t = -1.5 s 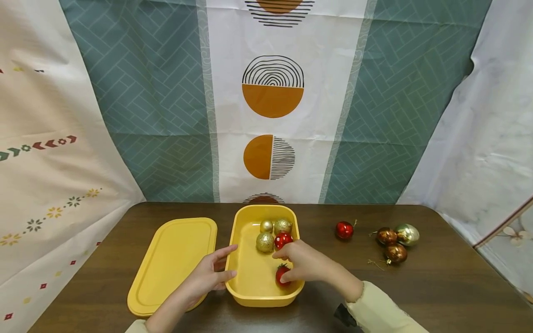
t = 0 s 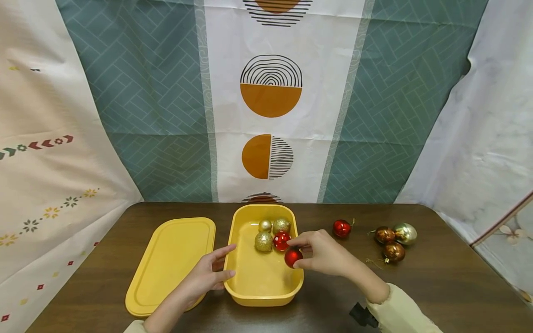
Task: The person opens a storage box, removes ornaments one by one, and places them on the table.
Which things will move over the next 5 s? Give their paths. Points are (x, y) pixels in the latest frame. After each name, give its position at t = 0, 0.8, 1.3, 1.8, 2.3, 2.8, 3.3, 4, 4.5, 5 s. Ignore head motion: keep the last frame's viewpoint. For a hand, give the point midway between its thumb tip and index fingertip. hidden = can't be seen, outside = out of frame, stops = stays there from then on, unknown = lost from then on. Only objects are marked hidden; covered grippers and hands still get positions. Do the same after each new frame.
small matte red ball ornament: (293, 258) (359, 243) (393, 240) (412, 246) (413, 254) stops
right hand: (289, 256) (356, 241) (391, 238) (412, 244) (413, 252) (412, 255) (412, 255) (393, 241) (349, 230) (305, 230)

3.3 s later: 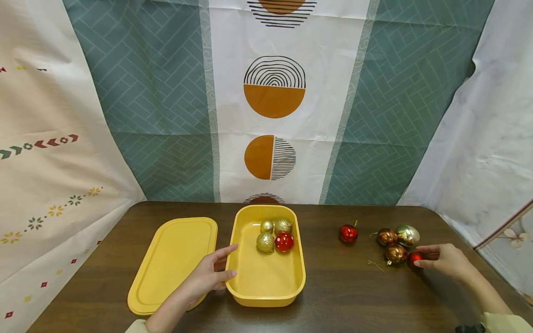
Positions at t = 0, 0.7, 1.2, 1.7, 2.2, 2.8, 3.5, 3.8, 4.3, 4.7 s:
gold glitter ball ornament: (266, 243) (266, 243) (266, 243) (266, 243) (266, 243) (266, 243) (265, 244) (263, 242) (277, 236) (306, 233)
right hand: (415, 257) (396, 243) (351, 231) (307, 231) (278, 236) (261, 242) (261, 243) (260, 242) (276, 234) (306, 233)

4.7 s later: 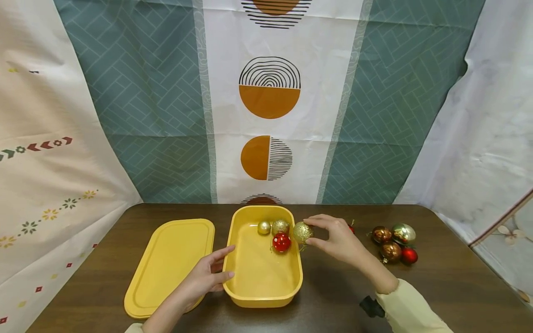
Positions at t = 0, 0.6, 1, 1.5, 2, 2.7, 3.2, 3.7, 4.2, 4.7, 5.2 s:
gold glitter ball ornament: (302, 233) (351, 241) (366, 246) (368, 248) stops
right hand: (303, 232) (352, 241) (367, 246) (368, 247) (367, 249) (356, 236) (322, 230) (287, 233) (275, 239) (274, 244) (277, 244)

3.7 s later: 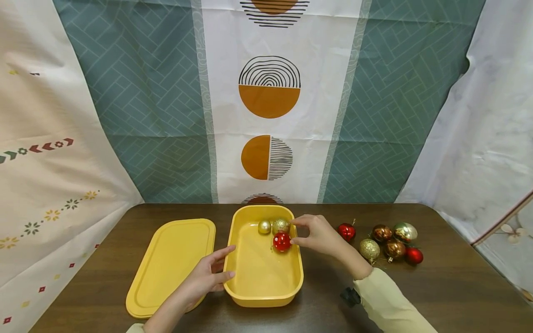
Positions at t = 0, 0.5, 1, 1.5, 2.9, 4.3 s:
red polka-dot ball ornament: (282, 241) (282, 241) (281, 242) (280, 242) (321, 241) (410, 266)
right hand: (288, 233) (275, 238) (275, 244) (278, 244) (320, 241) (411, 265)

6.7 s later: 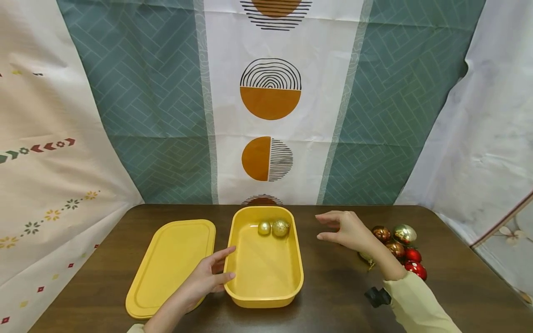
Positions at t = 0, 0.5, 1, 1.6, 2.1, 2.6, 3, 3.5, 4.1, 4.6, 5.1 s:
gold glitter ball ornament: (281, 228) (281, 228) (279, 228) (279, 229) (277, 229) (277, 233) (294, 239) (345, 248) (383, 263) (392, 265) (392, 265)
right hand: (315, 227) (286, 225) (272, 228) (277, 228) (278, 229) (273, 232) (293, 237) (345, 248) (384, 261) (391, 264) (390, 264)

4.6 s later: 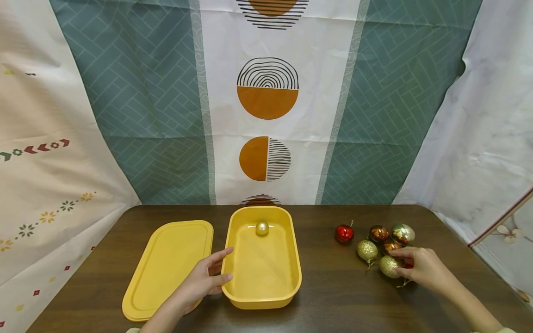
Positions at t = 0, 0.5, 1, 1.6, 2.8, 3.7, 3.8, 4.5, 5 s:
gold glitter ball ornament: (390, 265) (390, 265) (402, 272) stops
small shiny gold ball ornament: (261, 228) (261, 228) (261, 228) (261, 228) (261, 228) (261, 229) (261, 229) (261, 228) (284, 232)
right hand: (389, 264) (389, 264) (384, 257) (333, 238) (262, 227) (260, 230) (260, 230) (259, 230) (282, 233)

